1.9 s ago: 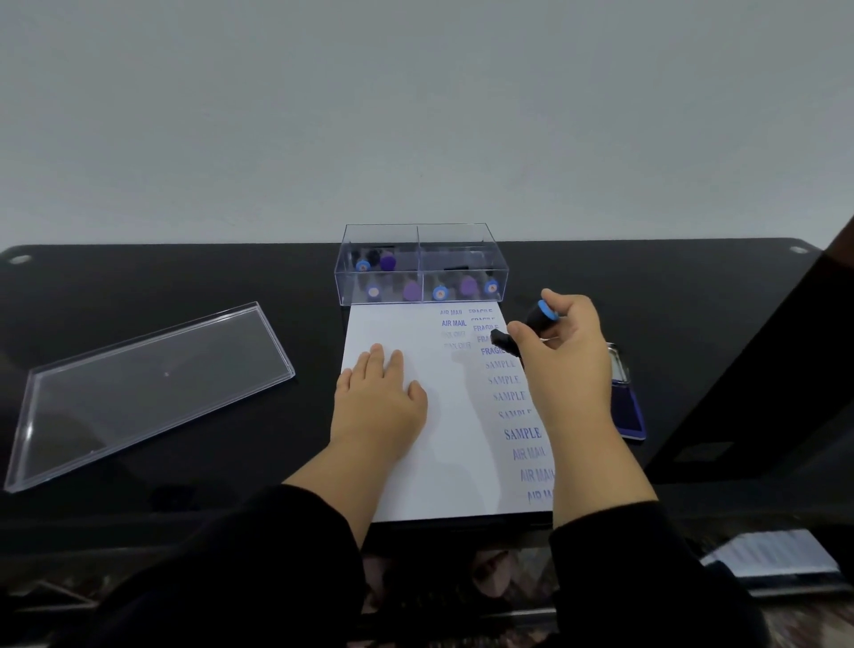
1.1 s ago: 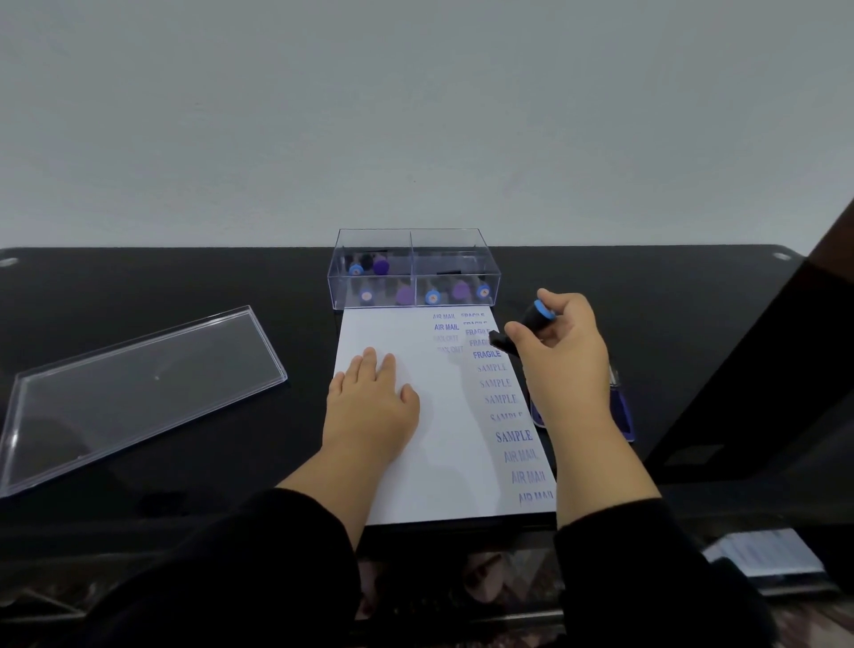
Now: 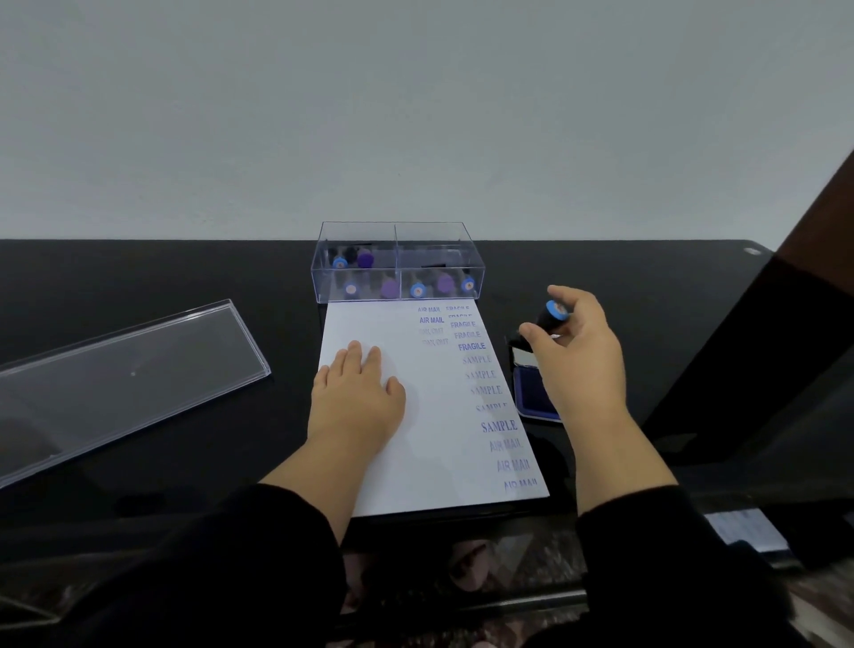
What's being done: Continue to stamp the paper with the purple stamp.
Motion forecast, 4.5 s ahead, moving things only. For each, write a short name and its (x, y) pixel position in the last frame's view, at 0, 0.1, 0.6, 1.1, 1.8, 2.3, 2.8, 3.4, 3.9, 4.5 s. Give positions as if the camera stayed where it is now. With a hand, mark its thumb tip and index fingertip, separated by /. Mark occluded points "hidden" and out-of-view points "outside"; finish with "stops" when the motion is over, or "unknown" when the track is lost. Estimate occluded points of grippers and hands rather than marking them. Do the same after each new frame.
black stamp with blue cap: (548, 321) (564, 327) (563, 371) (562, 372) (540, 343) (456, 319) (445, 328) (446, 331) (445, 331) (526, 306)
right hand: (527, 322)/(546, 287) (544, 329)/(565, 295) (548, 370)/(557, 356) (550, 371)/(557, 357) (528, 342)/(542, 326) (445, 320)/(455, 302) (434, 330)/(440, 310) (436, 331)/(440, 308) (436, 330)/(440, 310) (507, 297)/(537, 280)

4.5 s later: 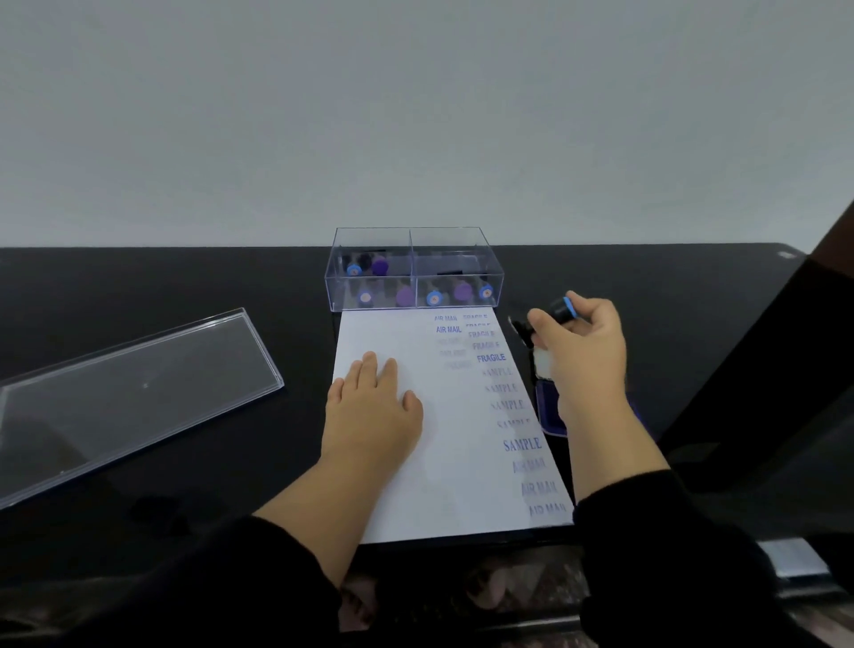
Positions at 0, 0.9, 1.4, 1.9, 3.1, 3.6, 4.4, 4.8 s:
black stamp with blue cap: (551, 317) (570, 346) (571, 345) (571, 343) (590, 385) (590, 385) (507, 343) (470, 345)
right hand: (530, 307)/(562, 289) (551, 334)/(587, 313) (553, 332)/(588, 311) (551, 333)/(583, 310) (576, 381)/(586, 364) (580, 383)/(587, 366) (493, 342)/(507, 327) (459, 346)/(463, 329)

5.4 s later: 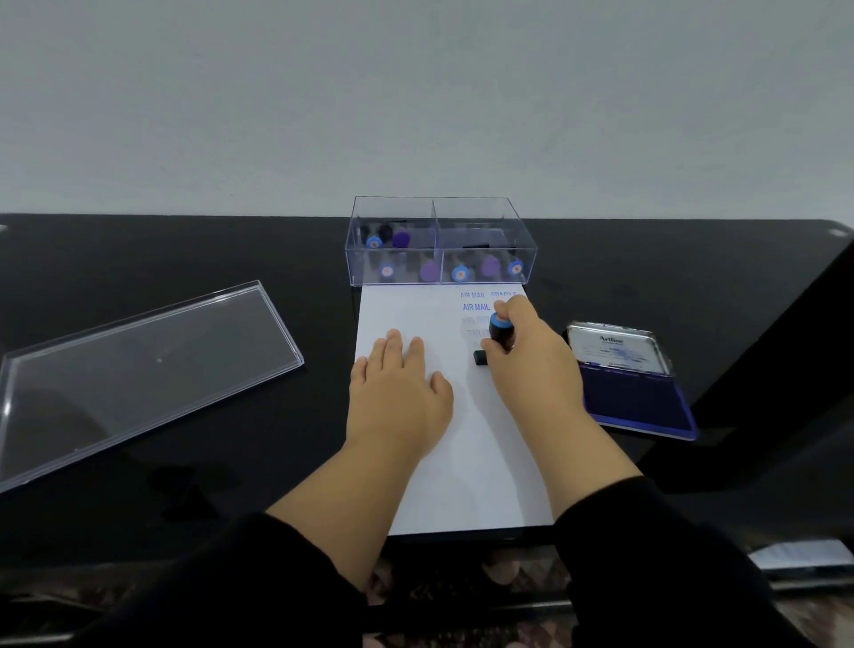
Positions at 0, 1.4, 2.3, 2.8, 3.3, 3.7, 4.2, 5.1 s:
black stamp with blue cap: (499, 334) (565, 308) (622, 311) (620, 310) (621, 312) (629, 315) (639, 339) (632, 367)
right hand: (492, 335)/(493, 313) (547, 299)/(577, 281) (609, 297)/(641, 283) (608, 298)/(637, 285) (607, 298)/(639, 285) (616, 300)/(645, 287) (622, 334)/(645, 309) (622, 363)/(627, 346)

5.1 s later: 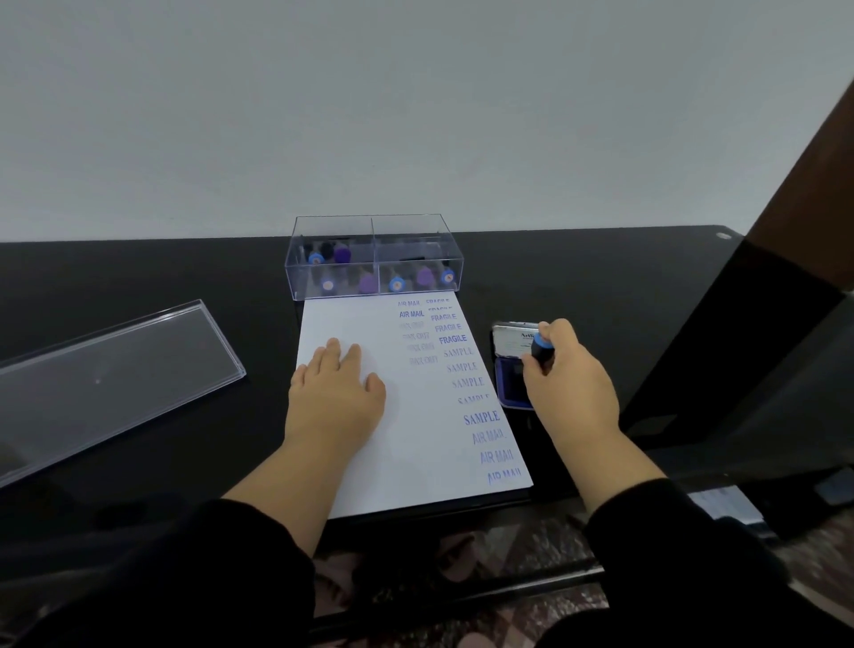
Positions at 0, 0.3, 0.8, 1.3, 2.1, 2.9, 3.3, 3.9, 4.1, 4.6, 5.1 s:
black stamp with blue cap: (540, 355) (541, 355) (532, 342) (445, 341) (437, 347) stops
right hand: (532, 353)/(536, 338) (533, 353)/(536, 339) (522, 341)/(532, 327) (433, 344)/(441, 330) (425, 349)/(430, 330) (424, 353)/(424, 327) stops

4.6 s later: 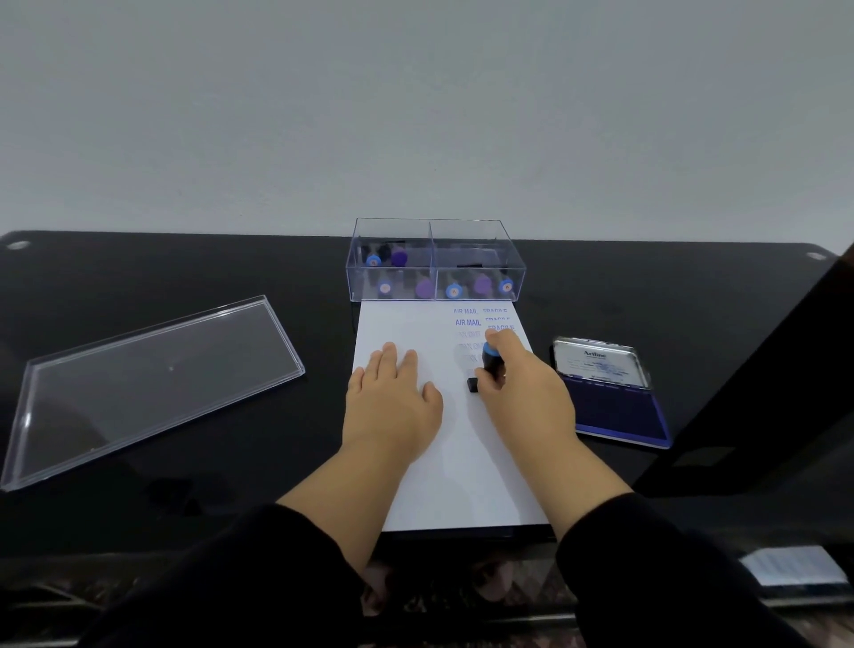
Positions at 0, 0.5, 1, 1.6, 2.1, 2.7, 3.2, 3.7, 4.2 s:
black stamp with blue cap: (491, 363) (491, 362) (515, 339) (581, 317) (573, 322) (584, 322) (578, 324) (577, 328) (547, 273)
left hand: (425, 375)/(407, 338) (423, 375)/(407, 339) (423, 375)/(407, 338) (422, 375)/(406, 339) (424, 376)/(408, 339) (424, 375)/(408, 339) (422, 376)/(407, 339) (430, 384)/(409, 344) (421, 307)/(404, 265)
right hand: (485, 364)/(485, 332) (485, 362)/(485, 333) (497, 338)/(514, 324) (564, 305)/(599, 286) (559, 309)/(591, 292) (570, 308)/(604, 287) (563, 313)/(593, 294) (562, 315)/(593, 299) (529, 267)/(544, 257)

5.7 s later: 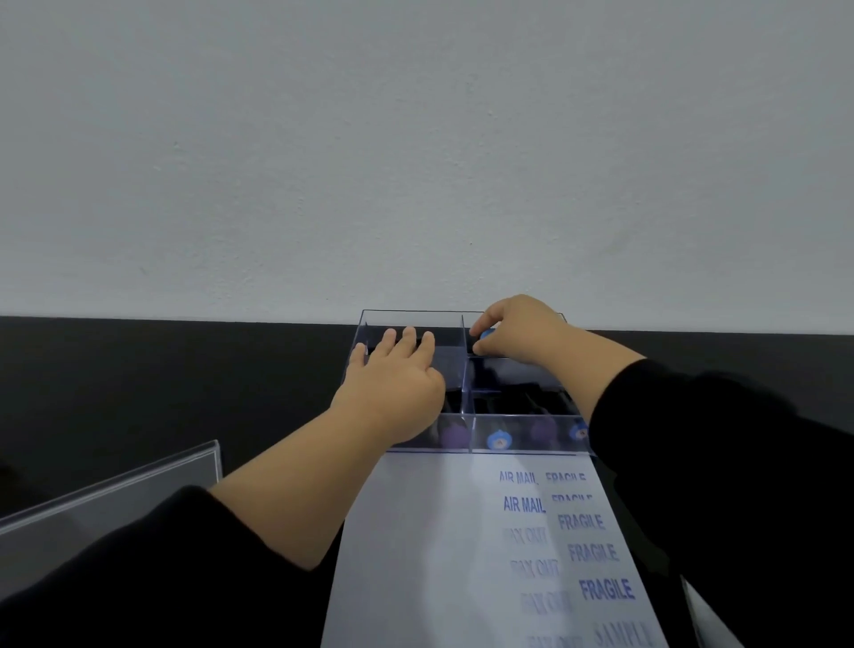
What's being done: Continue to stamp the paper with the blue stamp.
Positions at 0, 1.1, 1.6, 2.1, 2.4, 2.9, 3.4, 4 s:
black stamp with blue cap: (488, 339) (482, 368) stops
stamp with purple handle: (419, 367) (419, 367) (419, 367) (411, 358) (413, 314) (487, 320) outside outside
left hand: (424, 362)/(428, 323) (391, 346)/(390, 309) (372, 359)/(365, 318) (362, 364)/(348, 328) (358, 358)/(348, 344) (384, 415)/(368, 361) outside/(410, 584) outside
right hand: (474, 345)/(467, 332) (472, 313)/(466, 322) (403, 335)/(396, 346) (396, 324)/(400, 344) (399, 307)/(403, 323) (465, 317)/(458, 320) (792, 608)/(776, 575) outside

